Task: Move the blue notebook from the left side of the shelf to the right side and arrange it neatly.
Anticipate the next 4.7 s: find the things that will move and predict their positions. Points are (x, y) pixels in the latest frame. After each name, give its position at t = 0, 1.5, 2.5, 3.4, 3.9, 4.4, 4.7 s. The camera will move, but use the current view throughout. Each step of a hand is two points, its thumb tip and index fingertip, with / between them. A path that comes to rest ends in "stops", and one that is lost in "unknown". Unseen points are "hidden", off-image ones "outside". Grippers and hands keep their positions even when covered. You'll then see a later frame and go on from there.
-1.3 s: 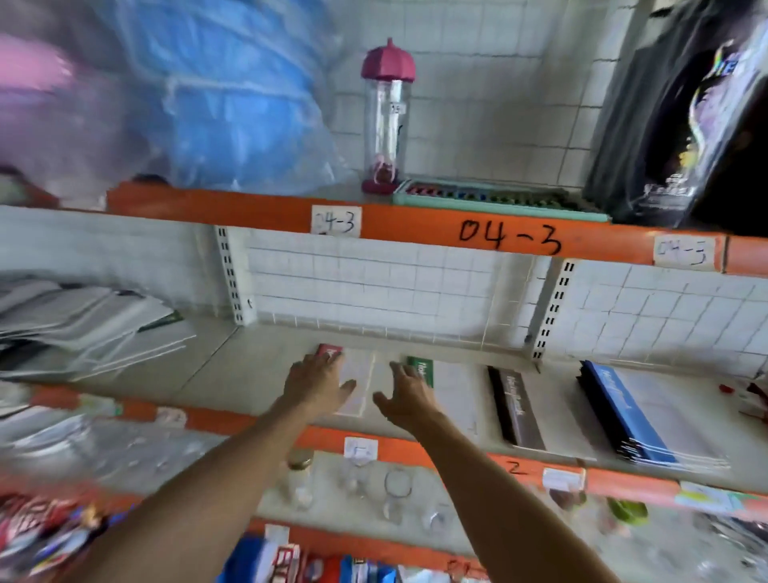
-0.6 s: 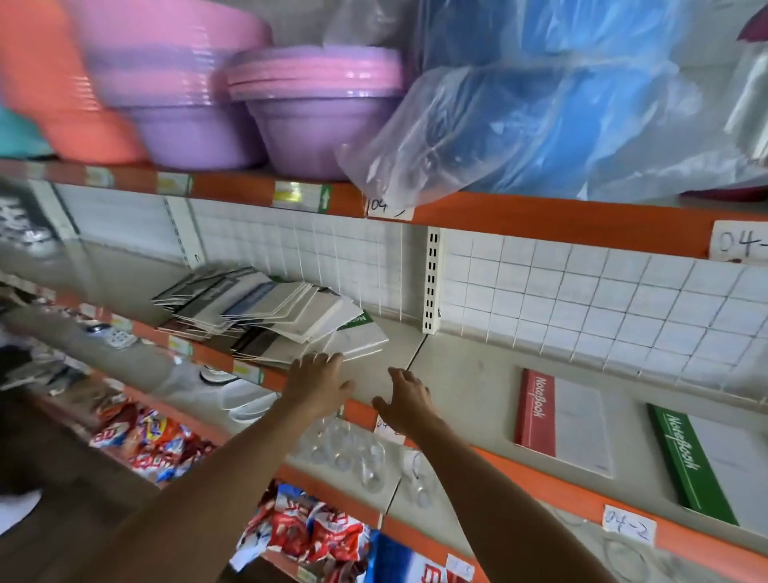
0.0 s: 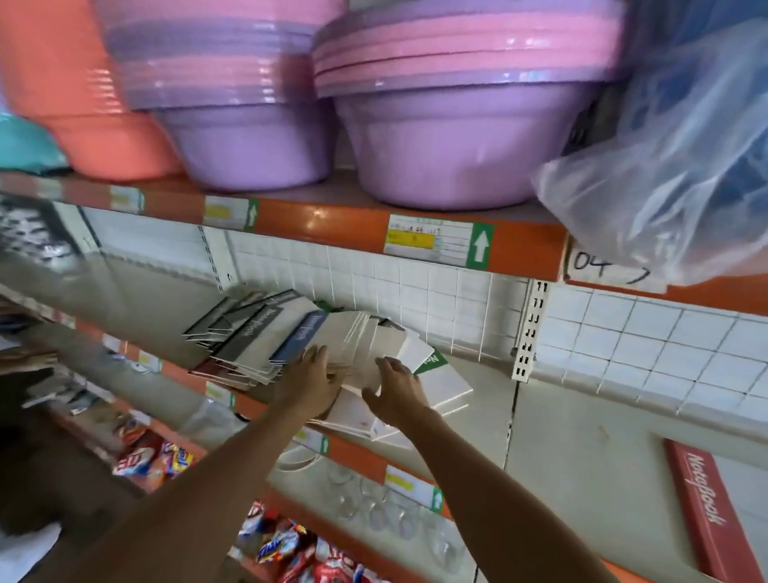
blue notebook: (314, 338) (320, 342) (646, 516) outside outside outside outside
blue notebook: (348, 343) (371, 380) outside outside outside outside outside
left hand: (341, 369)/(324, 345) (325, 368)/(321, 337) (600, 504)/(595, 481) outside outside outside outside
right hand: (365, 389)/(379, 359) (377, 410)/(383, 398) outside outside outside unknown

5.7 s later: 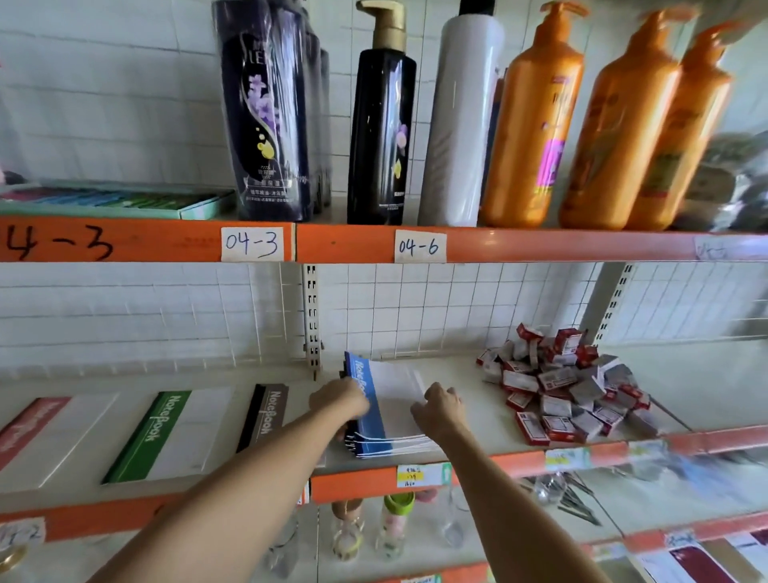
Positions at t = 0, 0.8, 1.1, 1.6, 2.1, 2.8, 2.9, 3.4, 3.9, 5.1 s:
blue notebook: (386, 399) (401, 394) stops
left hand: (363, 401)/(351, 403) (217, 425)/(213, 393) (35, 474)/(37, 435) outside outside outside outside outside outside outside
right hand: (420, 408)/(428, 400) (241, 430)/(265, 391) (53, 486)/(102, 434) outside outside outside outside outside outside outside

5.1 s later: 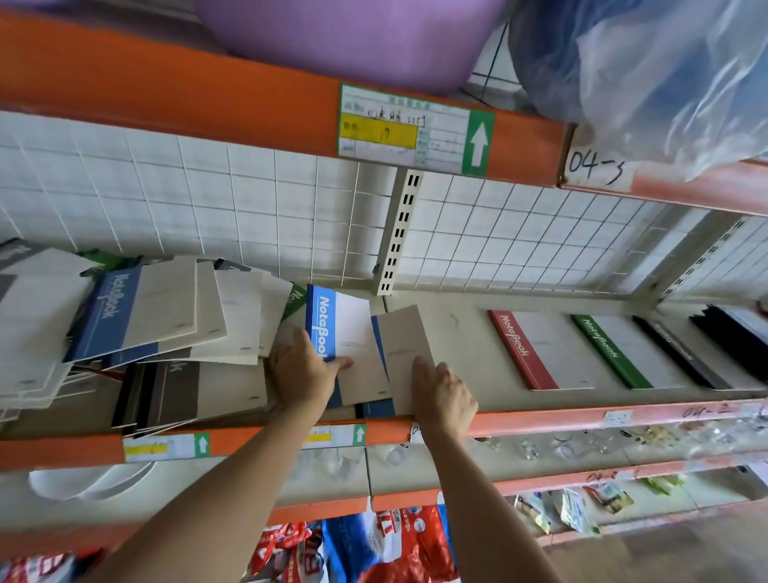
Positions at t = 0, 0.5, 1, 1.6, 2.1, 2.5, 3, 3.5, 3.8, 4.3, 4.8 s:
blue notebook: (402, 361) (407, 360) (546, 368) (723, 392) (744, 358) outside outside outside outside hidden hidden
blue notebook: (346, 345) (353, 344) (447, 329) (589, 349) (636, 331) (667, 327) (687, 324) (703, 319) (729, 333) (744, 340) (753, 334)
left hand: (354, 363)/(311, 346) (331, 351)/(325, 335) (434, 342)/(428, 326) (603, 354)/(594, 344) (656, 316)/(638, 321) (691, 310)/(673, 313) (711, 311)/(692, 312) (736, 306)/(716, 308) (762, 329)/(740, 321) (767, 328)/(738, 312) (701, 337)/(672, 319)
right hand: (426, 357)/(432, 382) (431, 369)/(432, 368) (575, 393)/(570, 373) (749, 421)/(749, 407) outside outside outside outside outside outside (730, 341)/(715, 326)

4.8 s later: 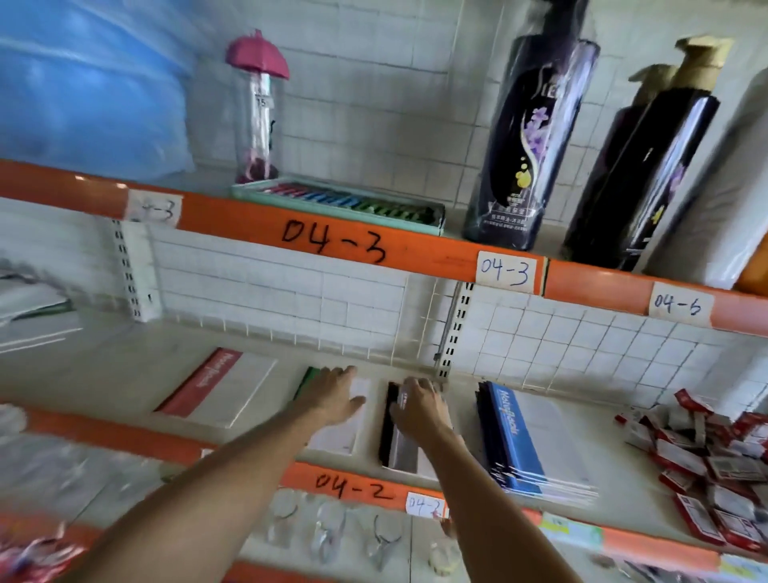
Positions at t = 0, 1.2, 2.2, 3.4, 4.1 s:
blue notebook: outside outside outside (30, 318) (44, 347)
blue notebook: outside outside outside (6, 354) (48, 367)
left hand: (364, 395)/(351, 373) outside outside outside outside
right hand: (396, 405)/(406, 390) (16, 362)/(51, 341) outside outside outside

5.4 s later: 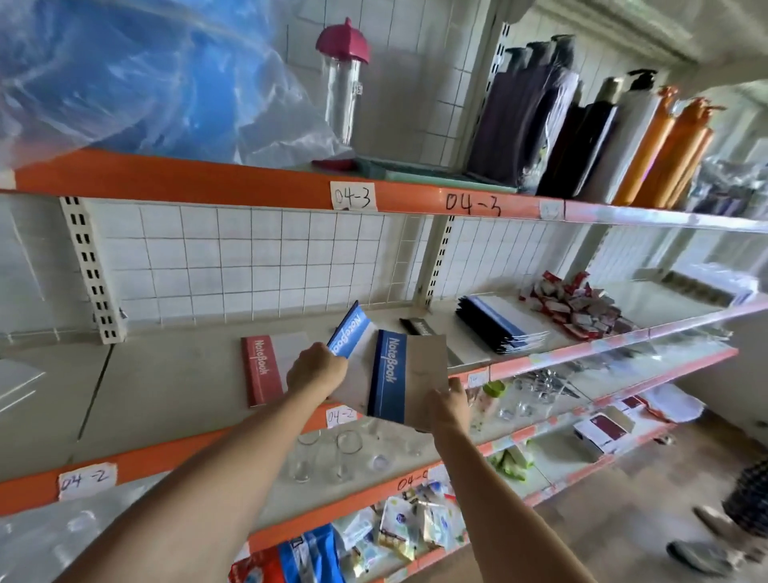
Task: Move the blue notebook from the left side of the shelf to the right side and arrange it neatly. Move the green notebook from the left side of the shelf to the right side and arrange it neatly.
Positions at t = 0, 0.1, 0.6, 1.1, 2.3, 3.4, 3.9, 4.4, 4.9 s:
blue notebook: (353, 358) (368, 349) (420, 325) (452, 311) (492, 317) (499, 315) (499, 315) hidden hidden
blue notebook: (408, 379) (421, 366) (473, 335) (508, 315) (528, 319) hidden hidden hidden hidden
left hand: (332, 361)/(323, 359) (351, 350)/(342, 347) (416, 319)/(405, 320) (454, 306)/(443, 306) (494, 314)/(483, 315) (427, 336)/(403, 319) (301, 403)/(273, 386) (134, 430)/(97, 412) outside
right hand: (434, 401)/(436, 385) (446, 387)/(446, 369) (501, 350)/(498, 341) (526, 324)/(525, 318) (525, 311)/(520, 307) (442, 344)/(434, 318) (328, 410)/(325, 370) (176, 436)/(183, 391) (9, 434)/(31, 390)

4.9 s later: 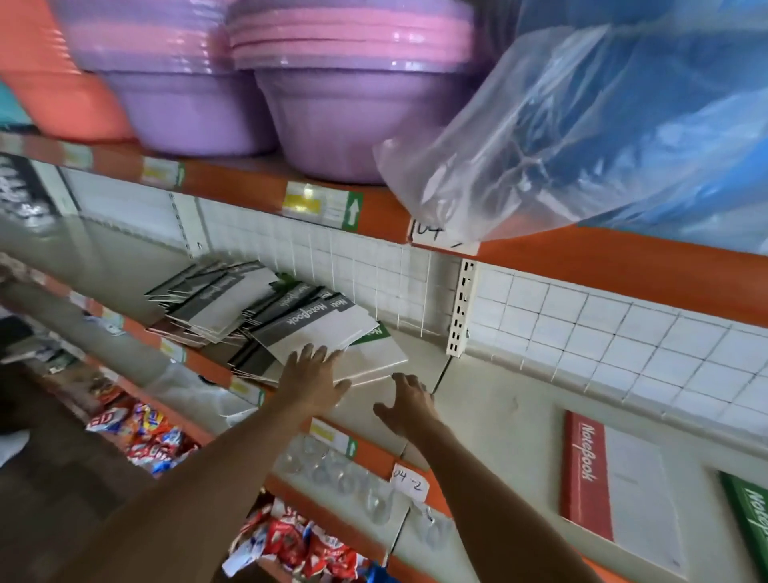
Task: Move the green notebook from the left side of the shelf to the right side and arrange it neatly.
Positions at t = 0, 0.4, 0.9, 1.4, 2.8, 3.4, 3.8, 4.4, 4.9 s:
green notebook: (373, 349) (373, 349) (410, 374) (429, 386) (434, 401) (518, 436) (654, 521) outside outside
gray notebook: (318, 329) (321, 324) (339, 343) (361, 356) (382, 384) (448, 392) (564, 452) (700, 502) (689, 456)
left hand: (348, 379)/(339, 347) (323, 353)/(322, 334) (351, 362)/(353, 349) (375, 379)/(354, 356) (354, 379)/(358, 364) (427, 371)/(419, 369) (538, 441)/(534, 428) (654, 476)/(644, 456) (651, 443)/(637, 428)
right hand: (374, 405)/(394, 375) (329, 384)/(348, 359) (387, 386)/(408, 388) (399, 397)/(453, 404) (431, 419)/(442, 415) (528, 491)/(545, 463) outside/(720, 581) outside outside

